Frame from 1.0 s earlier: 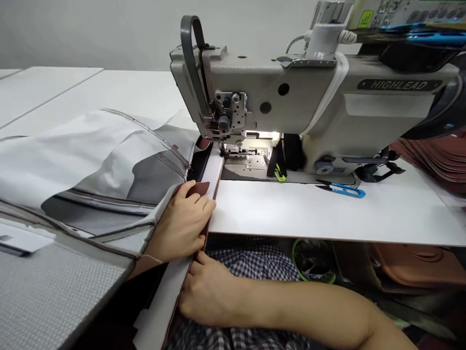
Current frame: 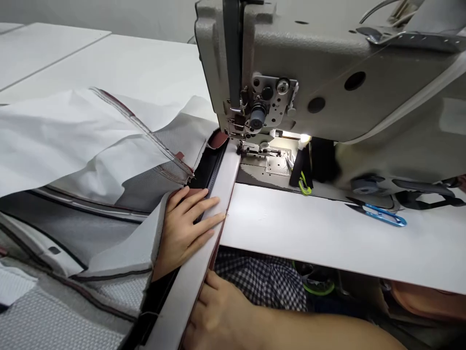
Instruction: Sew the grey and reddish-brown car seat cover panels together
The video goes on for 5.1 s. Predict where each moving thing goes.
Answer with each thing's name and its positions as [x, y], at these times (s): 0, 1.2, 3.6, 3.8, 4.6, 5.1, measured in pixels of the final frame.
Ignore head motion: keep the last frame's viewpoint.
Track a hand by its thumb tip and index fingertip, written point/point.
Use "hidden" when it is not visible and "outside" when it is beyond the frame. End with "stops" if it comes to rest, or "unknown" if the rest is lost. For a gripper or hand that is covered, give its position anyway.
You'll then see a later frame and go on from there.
grey and reddish-brown car seat cover: [113, 214] [119, 206] [64, 124] [34, 104] [99, 137] [120, 126]
left hand: [210, 227]/[226, 217] [208, 218]/[227, 215] unknown
right hand: [179, 323]/[186, 326] [180, 312]/[199, 310] [214, 226]/[210, 228] [213, 235]/[211, 236] [215, 227]/[217, 220] [226, 209]/[225, 204]

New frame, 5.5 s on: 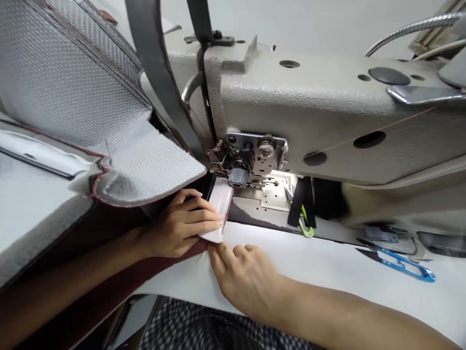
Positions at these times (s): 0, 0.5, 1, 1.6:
grey and reddish-brown car seat cover: [95, 175] [83, 158] [67, 171] [93, 177]
left hand: [207, 226]/[223, 227] [211, 209]/[228, 211] [213, 209]/[229, 211] [211, 212]/[227, 213]
right hand: [223, 266]/[217, 256] [228, 243]/[219, 232] [141, 306]/[148, 301] [173, 310]/[164, 295]

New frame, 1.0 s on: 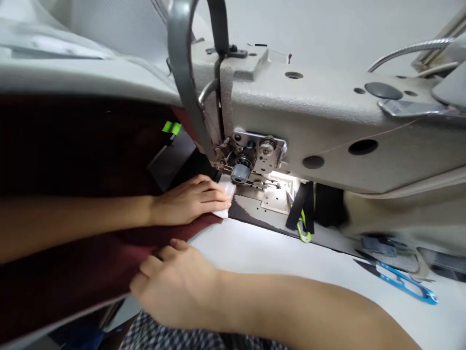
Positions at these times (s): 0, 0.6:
grey and reddish-brown car seat cover: [95, 156] [114, 163]
right hand: [141, 284]/[147, 282] [168, 294]/[161, 279]

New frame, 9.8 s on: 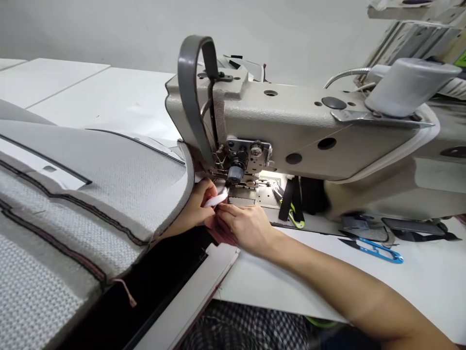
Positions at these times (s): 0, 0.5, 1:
grey and reddish-brown car seat cover: [102, 224] [110, 225] [133, 202]
left hand: [215, 207]/[214, 203] [219, 202]/[229, 199] [218, 200]/[220, 212]

